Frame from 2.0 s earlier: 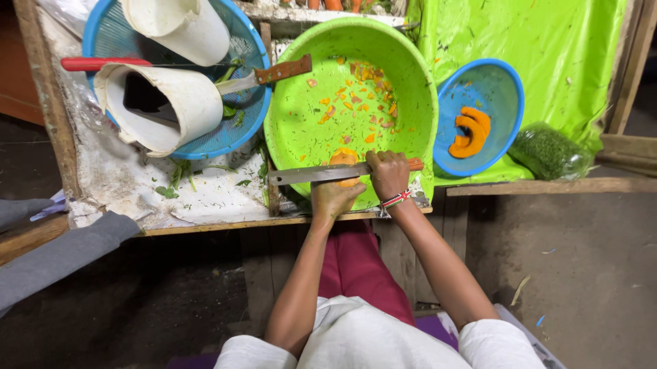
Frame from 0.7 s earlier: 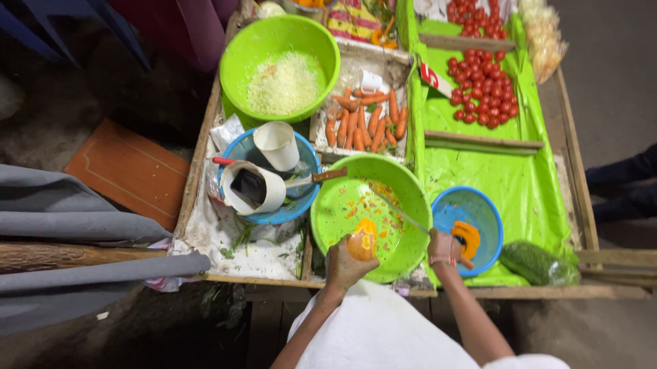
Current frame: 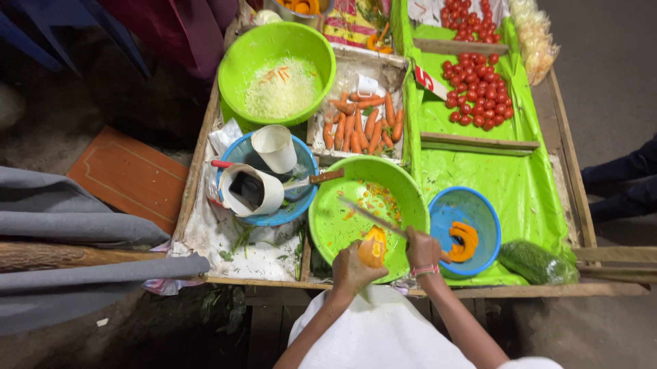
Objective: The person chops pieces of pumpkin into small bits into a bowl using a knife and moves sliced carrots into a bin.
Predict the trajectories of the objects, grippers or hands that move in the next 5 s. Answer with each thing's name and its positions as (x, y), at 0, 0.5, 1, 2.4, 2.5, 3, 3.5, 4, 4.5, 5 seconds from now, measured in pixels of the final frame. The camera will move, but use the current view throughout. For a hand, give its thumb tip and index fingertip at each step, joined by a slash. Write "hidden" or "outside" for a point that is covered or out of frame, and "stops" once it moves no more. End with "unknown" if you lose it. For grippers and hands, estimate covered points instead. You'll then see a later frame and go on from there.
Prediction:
long knife with wooden handle: (385, 224) (357, 253) (421, 241) (351, 253) (350, 251) (359, 245) (355, 241) (395, 241) (371, 239) (364, 236)
pumpkin chunk with skin: (373, 247) (370, 244) (357, 256) (357, 260) (357, 258) (363, 241) (369, 248) (367, 246) (375, 234) (374, 240)
left hand: (374, 254)/(366, 243) (381, 261)/(370, 254) (371, 270)/(350, 252) (370, 274)/(355, 274) (370, 274)/(355, 273) (377, 260)/(371, 263) (380, 264)/(364, 259) (378, 265)/(364, 251) (381, 256)/(372, 255) (385, 265)/(369, 246)
right hand: (408, 238)/(405, 235) (390, 253)/(385, 247) (434, 248)/(432, 249) (380, 256)/(379, 254) (381, 256)/(379, 254) (389, 248)/(388, 247) (384, 244)/(383, 245) (415, 259)/(413, 256) (403, 246)/(403, 246) (402, 236)/(397, 231)

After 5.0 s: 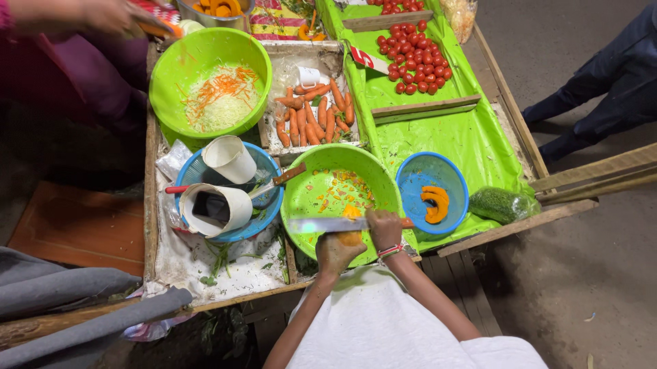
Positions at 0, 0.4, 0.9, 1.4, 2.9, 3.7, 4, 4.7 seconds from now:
long knife with wooden handle: (341, 224) (365, 219) (334, 233) (372, 214) (345, 217) (350, 209) (355, 204) (330, 233)
pumpkin chunk with skin: (350, 225) (349, 235) (346, 235) (339, 241) (340, 229) (345, 235) (333, 222) (341, 218)
left hand: (365, 247)/(347, 233) (364, 249)/(343, 236) (359, 252)/(344, 257) (355, 257)/(328, 234) (358, 244)/(347, 247) (342, 222)/(345, 216) (344, 224)/(343, 215) (337, 219)/(347, 217)
right hand: (377, 215)/(371, 211) (391, 223)/(387, 221) (366, 228)/(362, 225) (397, 224)/(395, 223) (370, 225)/(372, 227) (371, 221)/(373, 224) (379, 215)/(378, 213) (365, 222)/(362, 216)

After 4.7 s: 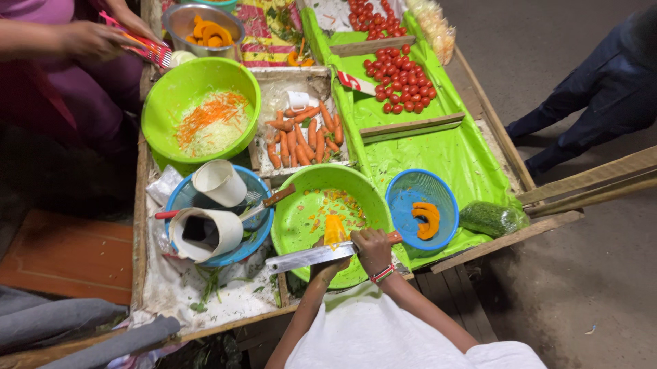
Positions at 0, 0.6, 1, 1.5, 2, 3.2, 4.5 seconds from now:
long knife with wooden handle: (323, 254) (324, 247) (338, 232) (347, 218) (330, 228) (325, 240) (357, 231)
pumpkin chunk with skin: (335, 238) (334, 234) (326, 230) (330, 242) (331, 245) (329, 229) (322, 242)
left hand: (331, 239)/(340, 237) (345, 251)/(340, 242) (344, 244)/(338, 235) (322, 231)/(328, 225) (333, 245)/(337, 238) (328, 232)/(330, 229) (345, 252)/(335, 248)
right hand: (357, 240)/(354, 235) (358, 238)/(355, 235) (363, 238)/(365, 238) (360, 234)/(366, 238) (361, 236)/(361, 235) (359, 241)/(354, 235) (379, 248)/(378, 247)

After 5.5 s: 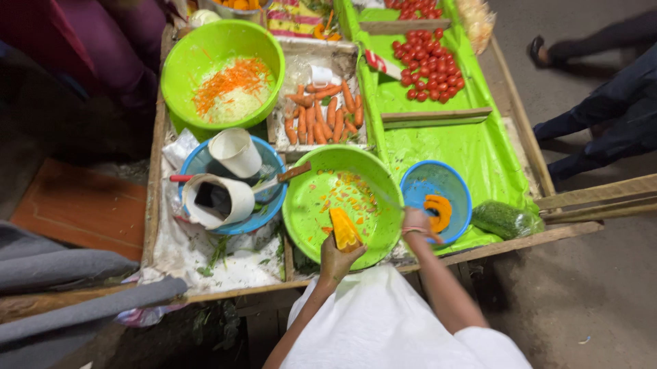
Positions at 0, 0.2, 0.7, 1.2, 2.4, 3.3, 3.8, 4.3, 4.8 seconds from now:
long knife with wooden handle: (395, 206) (395, 211) (372, 199) (387, 197) (376, 202) (344, 234) (374, 204) (359, 215) (364, 222)
pumpkin chunk with skin: (344, 230) (341, 227) (344, 234) (343, 235) (336, 231) (349, 220) (343, 226) (361, 239) (352, 233)
left hand: (364, 247)/(354, 237) (365, 244)/(353, 236) (333, 220)/(337, 214) (332, 216)/(336, 212) (345, 222)/(342, 217) (369, 244)/(362, 234) (363, 242)/(350, 233) (374, 258)/(364, 245) (369, 250)/(356, 239)
right hand: (404, 216)/(401, 212) (412, 226)/(409, 222) (376, 235)/(385, 235) (367, 232)/(375, 234) (373, 234)/(378, 236) (374, 231)/(373, 227) (395, 225)/(395, 222) (381, 232)/(383, 231) (375, 240)/(384, 240)

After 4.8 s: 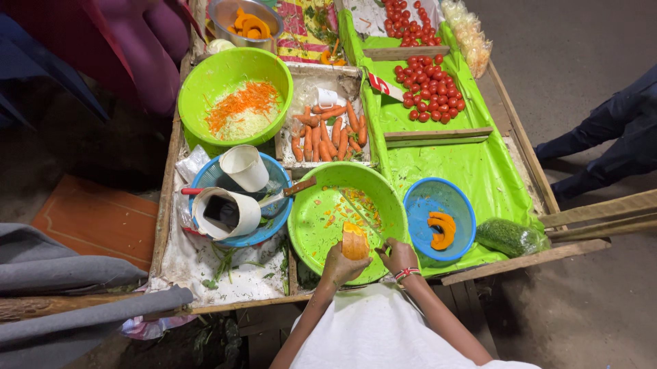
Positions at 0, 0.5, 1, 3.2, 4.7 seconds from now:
long knife with wooden handle: (365, 232) (361, 229) (356, 221) (342, 255) (411, 239)
right hand: (376, 250)/(386, 250) (374, 254)/(380, 253) (379, 247)/(376, 237) (373, 255)/(373, 250) (411, 257)/(411, 254)

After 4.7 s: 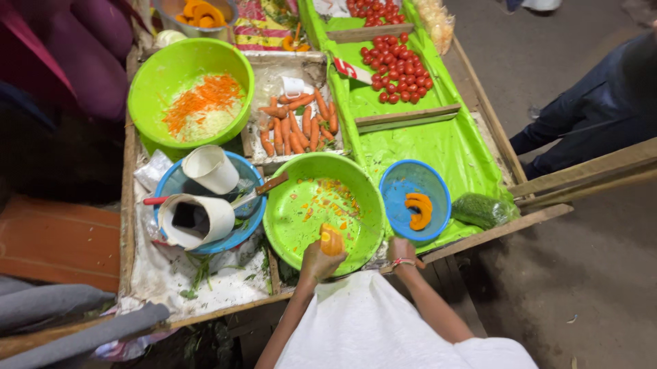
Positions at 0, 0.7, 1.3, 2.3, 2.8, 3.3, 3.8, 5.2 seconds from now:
long knife with wooden handle: (388, 228) (346, 222) (328, 238) (324, 240) (324, 240) (319, 244) (314, 240) (316, 248)
pumpkin chunk with skin: (331, 241) (331, 243) (337, 231) (326, 243) (327, 259) (327, 256) (329, 249) (328, 234)
left hand: (347, 254)/(335, 246) (332, 237)/(339, 234) (338, 247)/(339, 238) (336, 247)/(337, 255) (342, 252)/(337, 256) (343, 251)/(343, 249) (346, 253)/(340, 252) (327, 244)/(336, 238)
right hand: (389, 246)/(389, 243) (369, 238)/(371, 236) (361, 235)/(361, 233) (351, 238)/(350, 237) (352, 241)/(350, 241) (349, 244)/(350, 243) (343, 237)/(344, 237) (349, 242)/(347, 240)

